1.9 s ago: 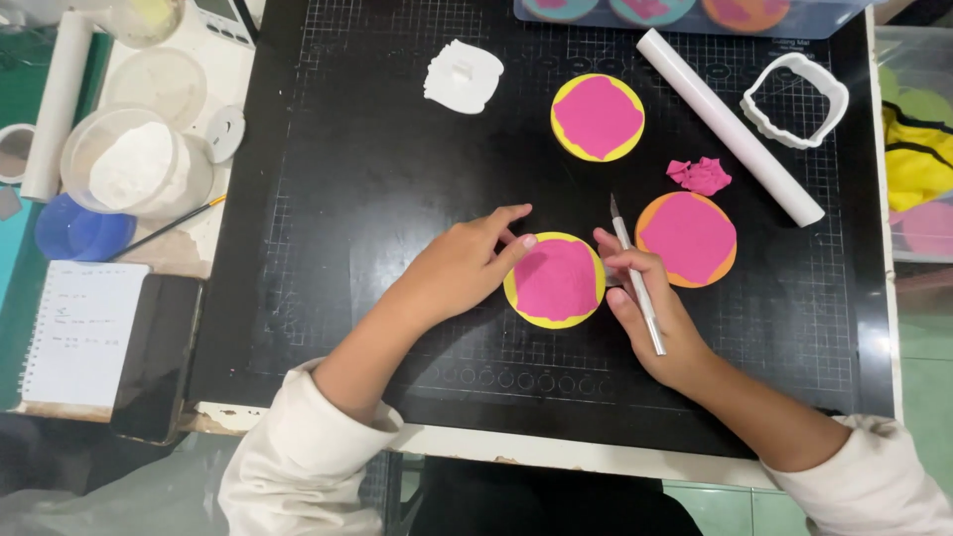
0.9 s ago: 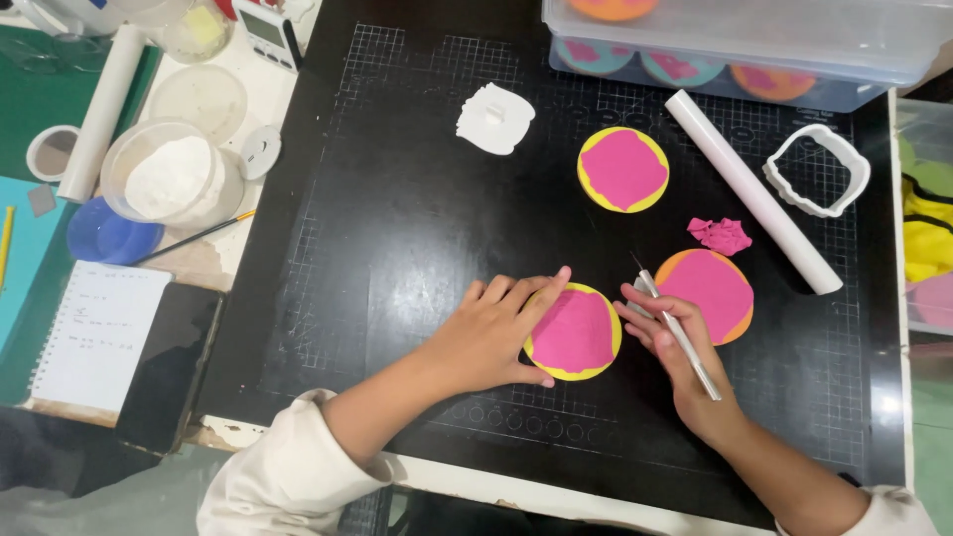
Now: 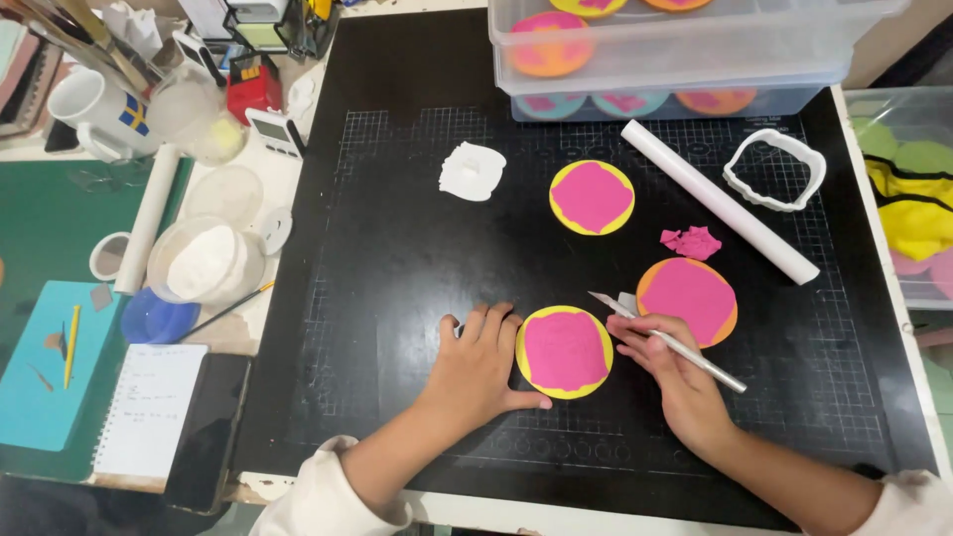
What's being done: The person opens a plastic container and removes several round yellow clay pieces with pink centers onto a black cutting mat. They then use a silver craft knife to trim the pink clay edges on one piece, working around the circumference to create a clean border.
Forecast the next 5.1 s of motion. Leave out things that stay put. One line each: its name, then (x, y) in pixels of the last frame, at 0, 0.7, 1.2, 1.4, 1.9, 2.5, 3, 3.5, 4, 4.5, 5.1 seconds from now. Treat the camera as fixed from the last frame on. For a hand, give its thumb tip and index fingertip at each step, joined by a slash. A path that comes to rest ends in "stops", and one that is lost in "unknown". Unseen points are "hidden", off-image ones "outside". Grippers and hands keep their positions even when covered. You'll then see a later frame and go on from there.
silver craft knife: (672, 342) (688, 326) (685, 333) (687, 333) (677, 335) (614, 325) (615, 385) (602, 370) (596, 374) stops
left hand: (551, 405)/(511, 323) (556, 414)/(511, 325) (562, 411)/(511, 326) (561, 413)/(511, 326) (552, 415)/(522, 316) (546, 415)/(528, 317) (535, 407)/(526, 314) stops
right hand: (654, 340)/(631, 328) (676, 326)/(655, 332) (669, 336)/(654, 344) (671, 337)/(656, 345) (636, 345)/(646, 339) (575, 362)/(580, 329) (564, 401)/(573, 381) (556, 387)/(568, 354) (547, 389)/(549, 375) (544, 392)/(551, 369) (544, 392)/(549, 366)

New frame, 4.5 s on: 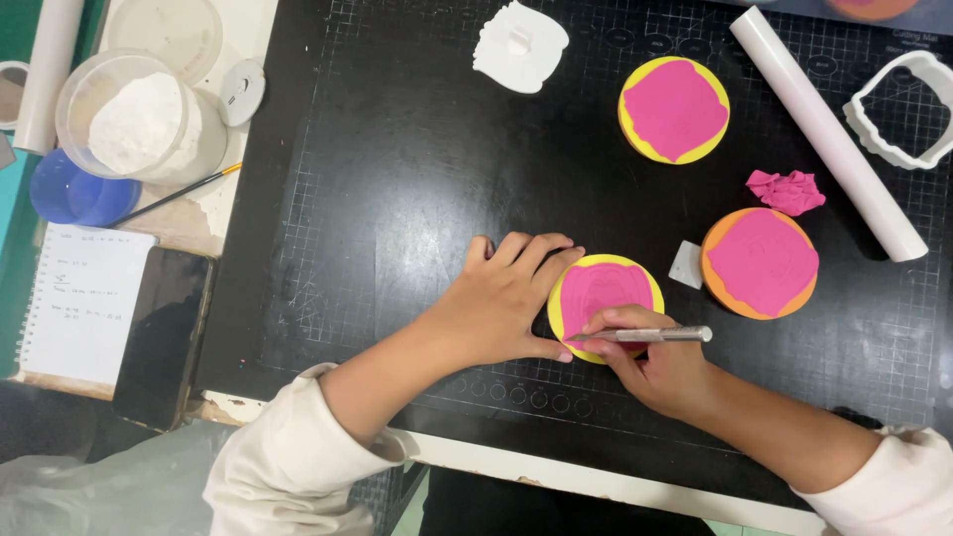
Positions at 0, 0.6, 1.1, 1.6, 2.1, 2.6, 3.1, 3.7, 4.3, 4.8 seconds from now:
silver craft knife: (640, 335) (637, 335) (627, 350) (624, 365) (619, 362) (616, 367) (618, 371) (618, 374) (621, 406) (618, 442)
right hand: (576, 345)/(588, 318) (577, 344)/(587, 316) (584, 355)/(586, 327) (597, 369)/(586, 343) (596, 366)/(583, 334) (595, 377)/(590, 342) (595, 376)/(589, 347) (594, 379)/(588, 351) (589, 391)/(601, 388) (598, 416)/(589, 384)

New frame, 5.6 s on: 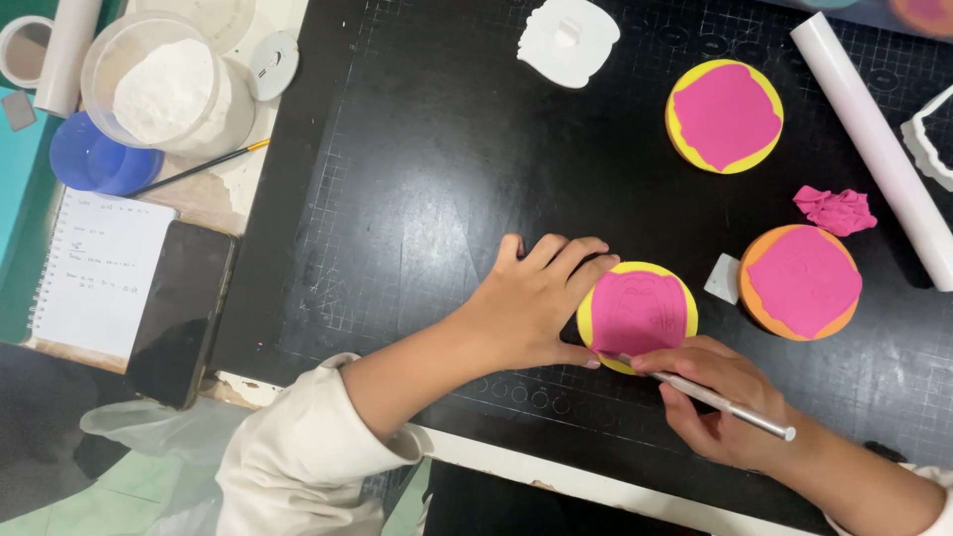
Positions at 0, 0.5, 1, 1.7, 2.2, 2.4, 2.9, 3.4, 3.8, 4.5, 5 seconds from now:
silver craft knife: (700, 393) (703, 383) (701, 374) (694, 361) (724, 352) (768, 337) (695, 363) (693, 366) (690, 363) (688, 349) (687, 349)
right hand: (662, 387)/(640, 365) (664, 379)/(641, 360) (666, 374)/(650, 344) (651, 363)/(715, 282) (680, 358)/(746, 274) (722, 344)/(803, 272) (647, 367)/(716, 293) (646, 366)/(724, 291) (647, 365)/(731, 287) (646, 355)/(719, 276) (646, 353)/(711, 278)

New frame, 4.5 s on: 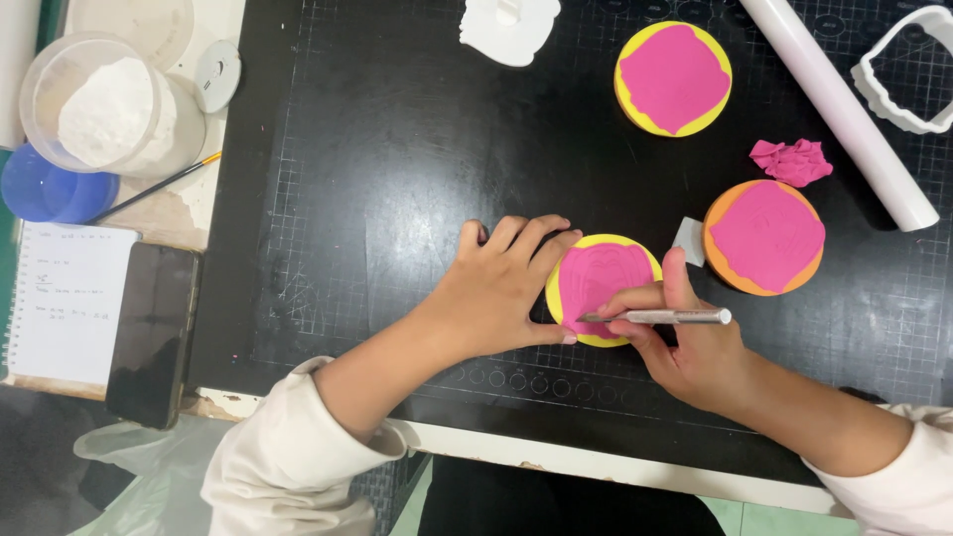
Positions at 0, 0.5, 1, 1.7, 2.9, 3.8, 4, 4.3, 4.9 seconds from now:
silver craft knife: (654, 316) (653, 316) (646, 332) (640, 343) (640, 357) (639, 359) (638, 360) (638, 365) (633, 367)
right hand: (616, 327)/(675, 240) (616, 325)/(668, 243) (615, 335)/(602, 290) (607, 349)/(602, 324) (610, 360)/(599, 320) (609, 370)/(598, 334) (610, 372)/(597, 337) (607, 375)/(596, 339) (604, 379)/(592, 343)

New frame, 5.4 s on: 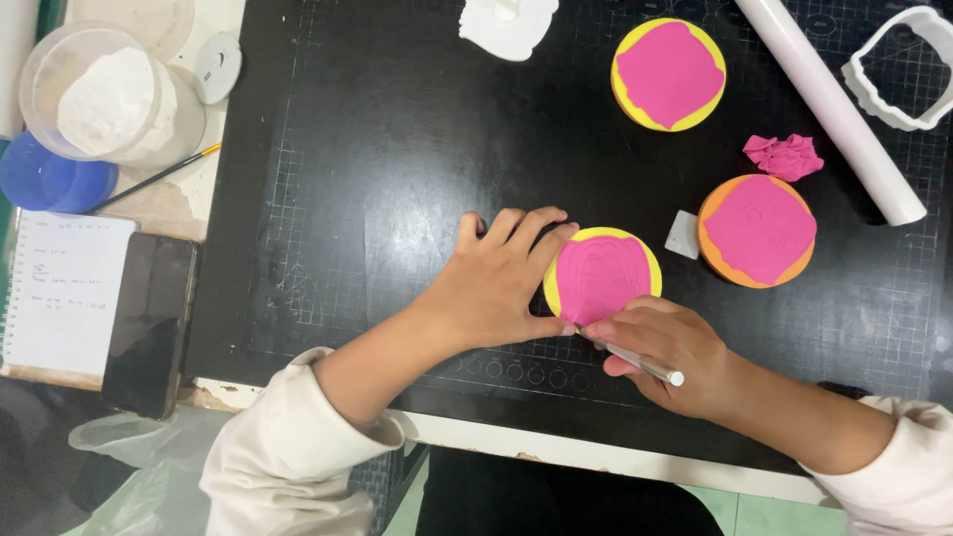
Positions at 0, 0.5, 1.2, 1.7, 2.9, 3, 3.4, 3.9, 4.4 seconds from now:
silver craft knife: (630, 356) (648, 363) (667, 332) (669, 306) (671, 315) (670, 318) (667, 318) (659, 322) (657, 320)
right hand: (604, 366)/(592, 330) (627, 362)/(610, 335) (631, 337)/(635, 291) (632, 315)/(640, 258) (630, 324)/(663, 265) (629, 326)/(661, 267) (625, 326)/(654, 266) (617, 328)/(641, 271) (615, 327)/(636, 275)

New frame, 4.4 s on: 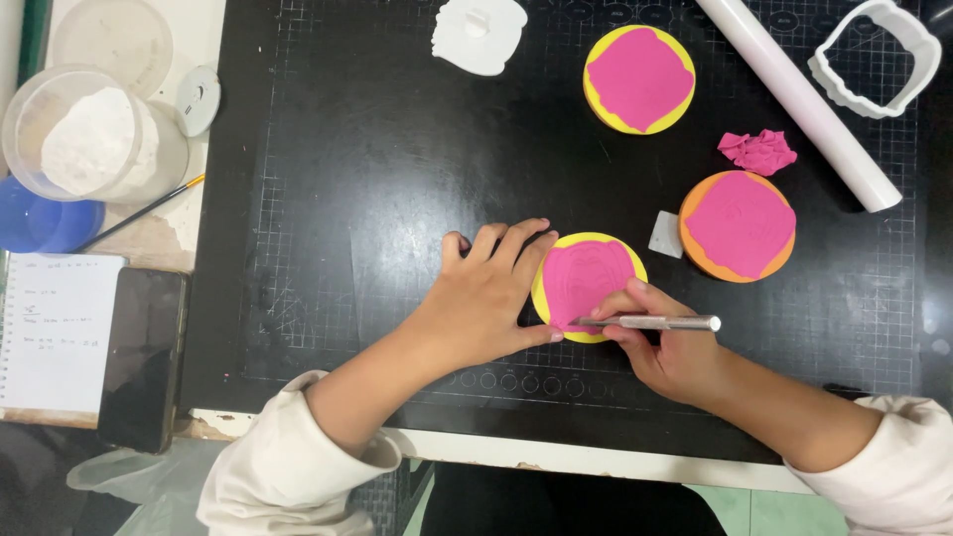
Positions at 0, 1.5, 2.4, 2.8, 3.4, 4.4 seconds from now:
silver craft knife: (646, 322) (663, 402) (650, 401) (652, 400) (656, 399) (708, 372)
left hand: (550, 338)/(550, 241) (563, 342)/(554, 227) (562, 342)/(555, 233) (569, 345)/(556, 233) (575, 338)/(558, 228) (573, 337)/(557, 229)
right hand: (606, 331)/(623, 278) (620, 391)/(638, 386) (609, 393)/(637, 387) (610, 392)/(636, 387) (619, 391)/(641, 385) (675, 360)/(666, 342)

